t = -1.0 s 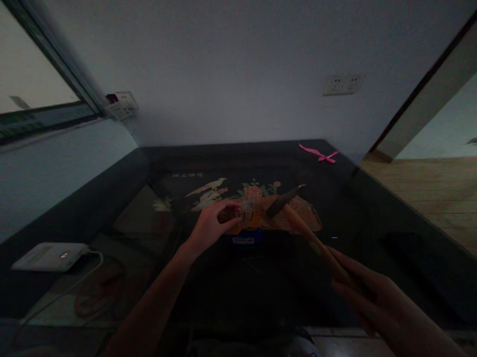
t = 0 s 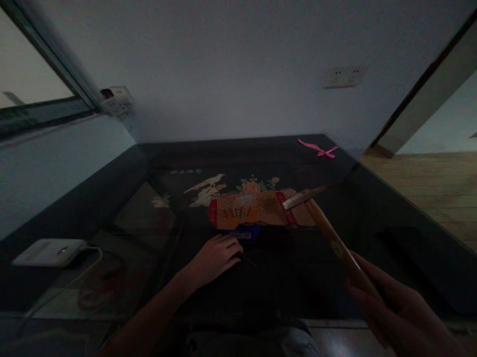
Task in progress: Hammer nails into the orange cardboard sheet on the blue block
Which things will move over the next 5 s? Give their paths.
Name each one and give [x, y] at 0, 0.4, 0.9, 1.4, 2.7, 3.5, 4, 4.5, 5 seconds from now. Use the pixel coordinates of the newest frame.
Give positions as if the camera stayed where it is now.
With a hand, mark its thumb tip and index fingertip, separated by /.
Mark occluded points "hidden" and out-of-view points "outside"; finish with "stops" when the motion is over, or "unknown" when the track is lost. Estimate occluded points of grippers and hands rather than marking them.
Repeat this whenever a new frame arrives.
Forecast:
wooden-handled hammer: [332, 237] [331, 238] [326, 240] [312, 240] [305, 235] [311, 225] [309, 226] [299, 230] [300, 229]
small metal nail: [249, 262] [247, 261] [245, 259] [246, 248] [255, 209] [255, 210] [255, 210] hidden hidden
left hand: [238, 259]/[240, 255] [237, 257]/[238, 257] [235, 258]/[239, 259] [241, 248]/[244, 247] [255, 209]/[254, 210] [255, 212]/[255, 211] [254, 211]/[255, 210] [253, 212]/[254, 210] [251, 213]/[252, 212]
right hand: [348, 284]/[339, 254] [346, 280]/[339, 253] [341, 280]/[332, 253] [324, 279]/[313, 250] [318, 272]/[311, 248] [333, 268]/[319, 234] [329, 269]/[309, 232] [324, 265]/[304, 232] [323, 267]/[303, 234]

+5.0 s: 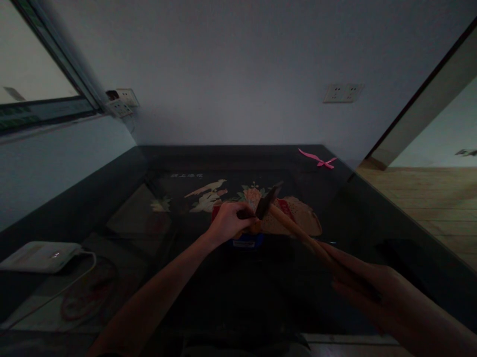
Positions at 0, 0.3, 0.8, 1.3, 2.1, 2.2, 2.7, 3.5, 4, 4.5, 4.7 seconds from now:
wooden-handled hammer: [306, 239] [304, 240] [306, 239] [315, 242] [307, 241] [301, 240] [299, 236] [294, 242] [297, 242] [309, 237] [313, 235]
right hand: [330, 279]/[309, 244] [332, 277]/[308, 242] [330, 277]/[307, 241] [339, 283]/[318, 247] [331, 281]/[308, 246] [326, 277]/[304, 243] [320, 276]/[298, 240] [318, 281]/[296, 245] [319, 282]/[296, 246] unknown

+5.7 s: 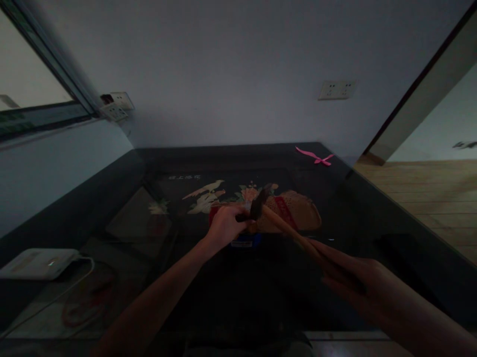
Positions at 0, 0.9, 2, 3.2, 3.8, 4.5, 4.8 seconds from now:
wooden-handled hammer: [297, 238] [314, 225] [322, 229] [320, 232] [317, 234] [317, 235] [312, 232]
left hand: [253, 221]/[253, 220] [253, 221]/[253, 218] [250, 265]/[251, 263] [257, 211]/[258, 212] [255, 220]/[257, 220] stops
right hand: [326, 275]/[302, 241] [323, 262]/[314, 230] [323, 263]/[322, 239] [320, 263]/[318, 241] [318, 263]/[316, 243] [317, 264]/[314, 242] [319, 263]/[313, 240]

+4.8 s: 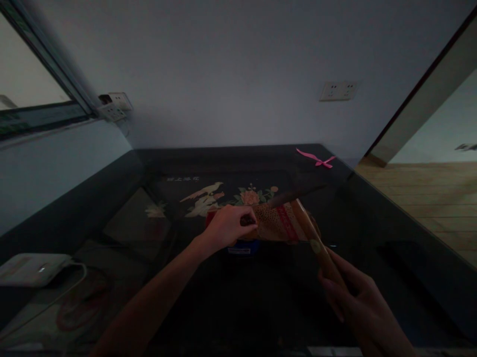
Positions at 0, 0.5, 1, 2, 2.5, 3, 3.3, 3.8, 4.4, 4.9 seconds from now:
wooden-handled hammer: [314, 240] [307, 246] [312, 244] [325, 238] [340, 251] [336, 256] [337, 256] [337, 252] [331, 247] [321, 245]
small metal nail: hidden hidden hidden hidden hidden hidden hidden [270, 244] [262, 223] [260, 223]
left hand: [254, 226]/[253, 226] [254, 227]/[257, 224] [254, 227]/[255, 226] [255, 228]/[256, 227] [252, 238]/[257, 237] [238, 266]/[243, 263] [238, 265]/[243, 264] [260, 245]/[265, 246] [258, 224]/[259, 223] [257, 224]/[259, 223]
right hand: [320, 274]/[314, 248] [336, 284]/[311, 247] [340, 286]/[313, 249] [348, 292]/[334, 252] [359, 308]/[347, 267] [361, 315]/[345, 273] [362, 317]/[345, 276] [358, 307]/[343, 267] [348, 294]/[336, 259] [343, 297]/[326, 255]

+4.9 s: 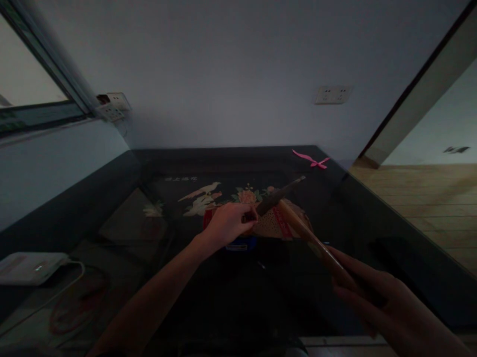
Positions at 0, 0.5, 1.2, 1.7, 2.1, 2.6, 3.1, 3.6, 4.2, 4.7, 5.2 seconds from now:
wooden-handled hammer: [313, 239] [309, 238] [308, 238] [307, 239] [302, 241] [320, 240] [324, 256] [321, 256] [317, 255] [315, 255] [313, 257]
left hand: [253, 221]/[255, 220] [254, 221]/[255, 218] [253, 223]/[254, 219] [252, 223]/[254, 219] [252, 222]/[255, 220] [253, 224]/[253, 221] [242, 222]/[249, 216] [243, 221]/[246, 218] [244, 225]/[244, 223] [244, 225]/[242, 225] [246, 220]/[247, 217]
right hand: [333, 286]/[318, 249] [330, 282]/[309, 244] [328, 280]/[310, 243] [328, 280]/[306, 244] [327, 282]/[305, 246] [344, 294]/[328, 255] [348, 314]/[332, 276] [341, 311]/[328, 273] [336, 307]/[322, 271] [335, 304]/[323, 270] [328, 298]/[317, 266]

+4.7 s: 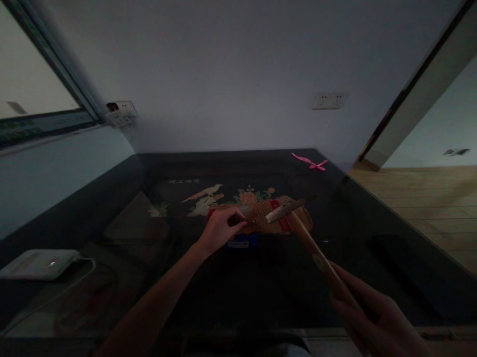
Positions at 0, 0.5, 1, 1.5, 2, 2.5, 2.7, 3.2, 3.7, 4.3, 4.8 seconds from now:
wooden-handled hammer: [312, 250] [311, 252] [304, 251] stops
right hand: [331, 293]/[320, 264] [324, 288]/[315, 261] [315, 290]/[306, 262] stops

